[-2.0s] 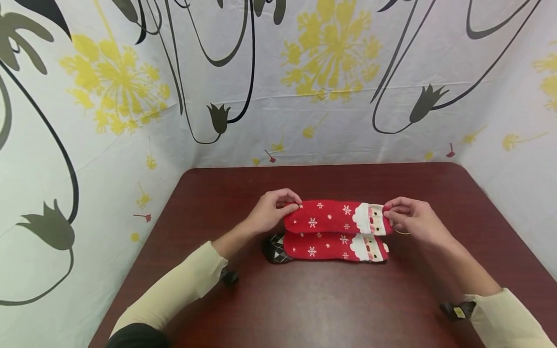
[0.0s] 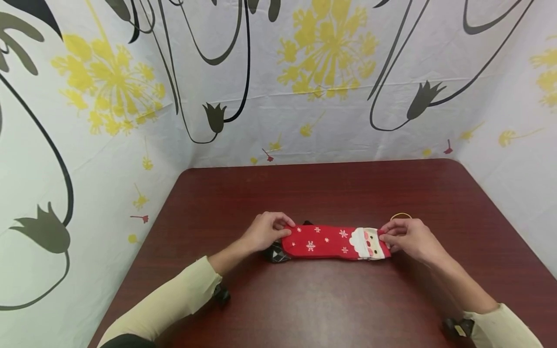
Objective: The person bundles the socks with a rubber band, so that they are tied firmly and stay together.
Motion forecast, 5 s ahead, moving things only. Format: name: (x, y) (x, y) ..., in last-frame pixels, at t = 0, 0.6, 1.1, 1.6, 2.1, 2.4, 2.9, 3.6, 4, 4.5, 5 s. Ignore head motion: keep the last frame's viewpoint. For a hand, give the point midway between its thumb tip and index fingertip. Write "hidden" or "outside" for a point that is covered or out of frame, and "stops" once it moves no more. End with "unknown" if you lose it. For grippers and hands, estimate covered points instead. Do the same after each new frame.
red Santa sock: (335, 242) (335, 242) (335, 243) (336, 244) (336, 244) (336, 244) (336, 244) (344, 249) stops
stack of black argyle and red socks: (277, 253) (277, 253) (277, 253) (277, 253) (277, 253) (277, 253) (277, 253) (272, 246) stops
yellow rubber band: (401, 217) (401, 217) (401, 217) (401, 217) (401, 217) (401, 217) (403, 223) (401, 223) (401, 225) (400, 228) (404, 224)
left hand: (298, 231) (296, 232) (295, 226) (305, 207) (332, 207) (348, 221) (359, 241) (363, 253) (361, 253) (361, 252) (360, 249)
right hand: (385, 237) (384, 237) (389, 230) (409, 212) (419, 209) (415, 210) (413, 213) (413, 214) (409, 215) (407, 215) (402, 215)

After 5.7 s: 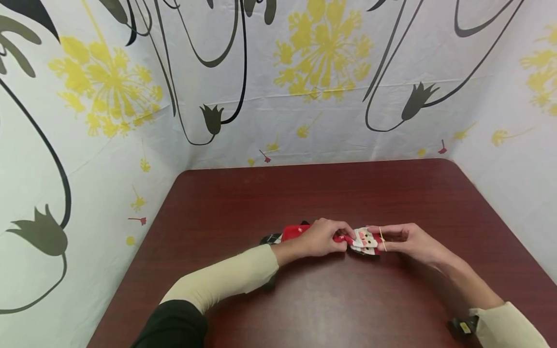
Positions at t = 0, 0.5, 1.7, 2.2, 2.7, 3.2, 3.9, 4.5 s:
red Santa sock: (342, 239) (343, 234) (342, 239) (340, 232) (337, 227) (337, 227) (327, 213) (335, 226)
stack of black argyle and red socks: (272, 239) (273, 238) (270, 240) (273, 241) (273, 240) (272, 239) (285, 263) (275, 241)
yellow rubber band: (382, 239) (373, 242) (368, 238) (370, 235) (370, 236) (370, 232) (373, 225) (355, 223)
left hand: (355, 241) (355, 237) (359, 243) (357, 233) (355, 227) (356, 228) (344, 210) (355, 222)
right hand: (378, 238) (371, 244) (369, 241) (370, 236) (368, 236) (369, 233) (374, 218) (358, 210)

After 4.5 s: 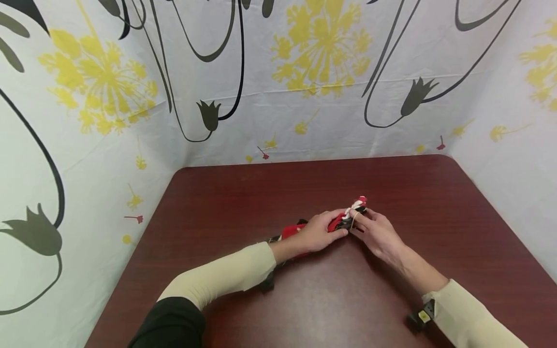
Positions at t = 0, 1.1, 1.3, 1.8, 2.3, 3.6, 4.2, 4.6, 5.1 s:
red Santa sock: (334, 223) (340, 229) (337, 222) (342, 234) (340, 225) (338, 220) (336, 221) (331, 219) (331, 219)
stack of black argyle and red socks: (275, 240) (270, 239) (270, 239) (271, 240) (272, 238) (271, 238) (270, 236) (280, 255) (282, 252)
yellow rubber band: (354, 220) (357, 224) (356, 225) (354, 221) (352, 223) (348, 229) stops
left hand: (354, 219) (352, 228) (351, 223) (357, 236) (352, 223) (345, 215) (348, 218) (349, 220) (348, 223)
right hand: (357, 207) (352, 214) (350, 216) (350, 214) (350, 217) (349, 219) (350, 221) stops

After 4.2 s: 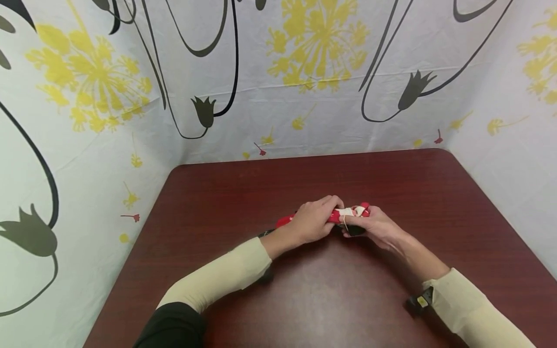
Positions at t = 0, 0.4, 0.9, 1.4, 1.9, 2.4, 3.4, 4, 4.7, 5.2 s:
red Santa sock: (333, 217) (328, 216) (328, 216) (328, 219) (329, 219) (328, 219) (321, 209) stops
stack of black argyle and red socks: (267, 233) (278, 252) (279, 249) (277, 249) (279, 250) (278, 251) stops
yellow rubber band: (346, 224) (346, 225) (348, 228) (346, 228) (347, 229) (350, 231) (348, 229) (342, 234) (327, 240) (341, 228)
right hand: (347, 217) (349, 218) (350, 220) (349, 222) (349, 222) (354, 227) (351, 239) (344, 252) (326, 262) (337, 232)

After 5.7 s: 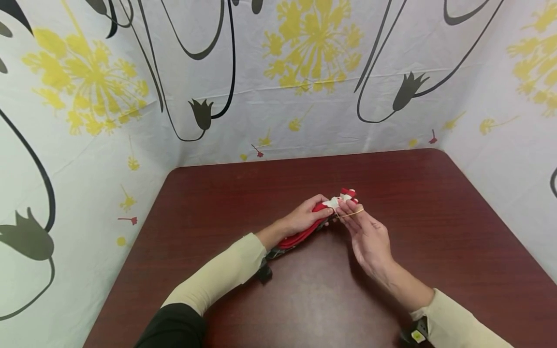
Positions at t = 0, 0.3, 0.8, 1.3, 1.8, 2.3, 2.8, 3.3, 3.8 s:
right hand: (357, 202) (363, 201) (368, 204) (369, 209) (360, 210) (359, 204) (359, 204) (359, 205) (353, 203)

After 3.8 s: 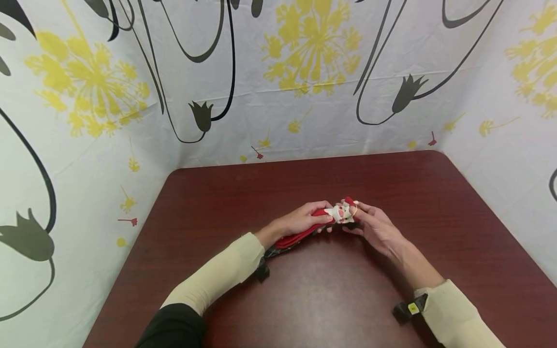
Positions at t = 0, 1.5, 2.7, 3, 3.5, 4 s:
yellow rubber band: (353, 212) (336, 218) stops
left hand: (339, 217) (345, 227) (343, 220) stops
right hand: (352, 204) (337, 216) (338, 218) (338, 217) stops

